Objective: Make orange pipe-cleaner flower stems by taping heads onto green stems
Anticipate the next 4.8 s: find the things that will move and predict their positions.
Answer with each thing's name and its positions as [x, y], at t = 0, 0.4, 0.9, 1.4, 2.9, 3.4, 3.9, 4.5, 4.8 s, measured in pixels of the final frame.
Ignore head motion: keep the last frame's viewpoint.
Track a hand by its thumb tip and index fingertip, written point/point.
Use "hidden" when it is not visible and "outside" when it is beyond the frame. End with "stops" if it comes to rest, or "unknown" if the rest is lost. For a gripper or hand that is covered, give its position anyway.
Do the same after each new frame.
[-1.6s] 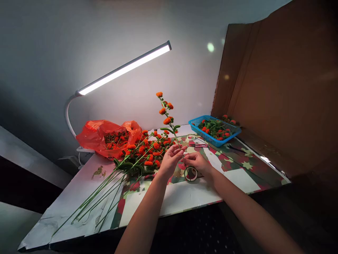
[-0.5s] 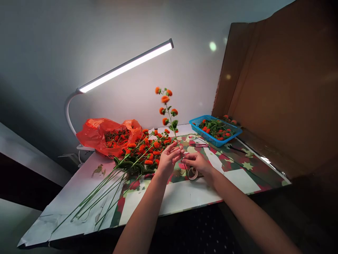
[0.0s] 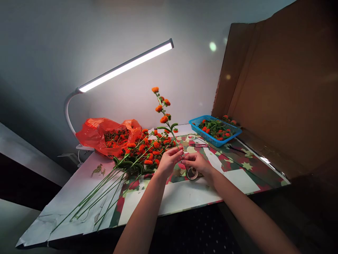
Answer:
left hand: [184, 151]/[183, 148] [181, 150]/[178, 146] [184, 152]/[181, 145] [182, 151]/[179, 143] [184, 153]/[181, 144] [181, 152]/[179, 143] [182, 153]/[181, 143] [181, 152]/[179, 143] [183, 153]/[182, 144]
right hand: [181, 162]/[184, 165] [185, 162]/[189, 168] [181, 167]/[186, 169] [182, 163]/[183, 167] [182, 162]/[185, 166] [182, 163]/[185, 170] [183, 167]/[180, 169] [182, 166]/[185, 174] [183, 170]/[178, 170]

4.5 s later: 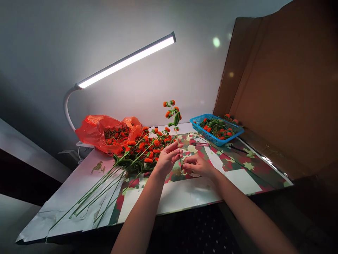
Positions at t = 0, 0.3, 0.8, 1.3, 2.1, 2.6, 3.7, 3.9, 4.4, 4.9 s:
orange flower stem with green leaves: [177, 133] [179, 130] [176, 130] [184, 125] [178, 123] [178, 125] [174, 122] [174, 125] [171, 128] [170, 124]
right hand: [183, 166]/[185, 173] [183, 169]/[178, 168] [183, 164]/[183, 167] [183, 164]/[189, 166] [184, 161]/[187, 166] [182, 162]/[184, 167] [184, 163]/[185, 168] stops

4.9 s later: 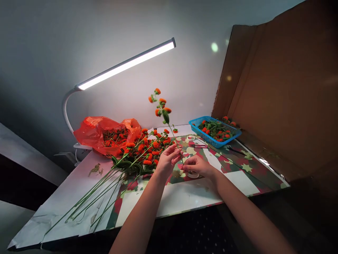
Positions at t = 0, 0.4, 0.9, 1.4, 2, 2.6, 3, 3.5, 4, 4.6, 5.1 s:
orange flower stem with green leaves: [169, 126] [171, 125] [173, 125] [175, 124] [174, 126] [166, 127] [177, 125] [161, 127] [171, 125] [163, 127] [176, 129]
left hand: [180, 150]/[177, 145] [178, 150]/[176, 143] [181, 151]/[179, 145] [182, 153]/[180, 146] [182, 152]/[180, 145] [179, 149]/[175, 145] [180, 150]/[177, 145] [182, 151]/[180, 142] [182, 151]/[182, 145] [178, 148]/[179, 142] [187, 156]/[188, 147]

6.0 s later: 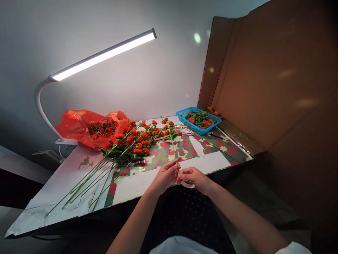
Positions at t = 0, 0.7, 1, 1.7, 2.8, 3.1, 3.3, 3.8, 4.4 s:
orange flower stem with green leaves: [172, 140] [173, 144] [173, 144] [174, 144] [174, 151] [171, 159] [174, 169] [174, 178] [174, 181]
roll of green floral tape: [188, 183] [185, 184] hidden hidden [204, 155] stops
left hand: [179, 165]/[182, 159] [180, 174]/[184, 174] [183, 181]/[183, 178] [183, 184]/[183, 181] [180, 193]/[180, 181] [175, 223]/[177, 206] [174, 238]/[176, 222] stops
right hand: [178, 175]/[178, 182] [180, 182]/[180, 189] [180, 183]/[181, 190] [184, 186]/[182, 193] [184, 151]/[181, 152] [170, 181]/[169, 178] [171, 202]/[171, 198] [172, 214]/[173, 209] [171, 212]/[173, 211]

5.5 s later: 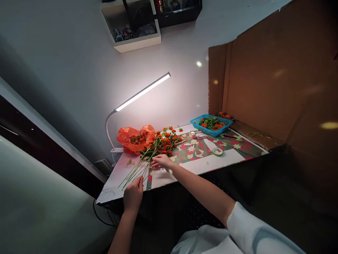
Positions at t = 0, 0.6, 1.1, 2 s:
left hand: [142, 179]/[144, 179] [158, 173]/[158, 178] [155, 173]/[156, 176] [137, 161]/[137, 164]
right hand: [149, 158]/[153, 161] [163, 167]/[163, 166] [167, 164]/[166, 164] [169, 163]/[168, 163]

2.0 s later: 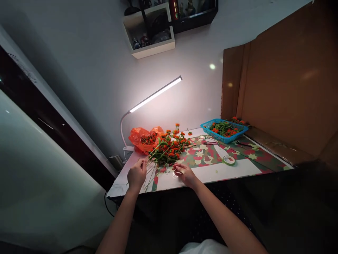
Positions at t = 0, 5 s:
right hand: [176, 167]/[175, 167] [222, 130]/[221, 127]

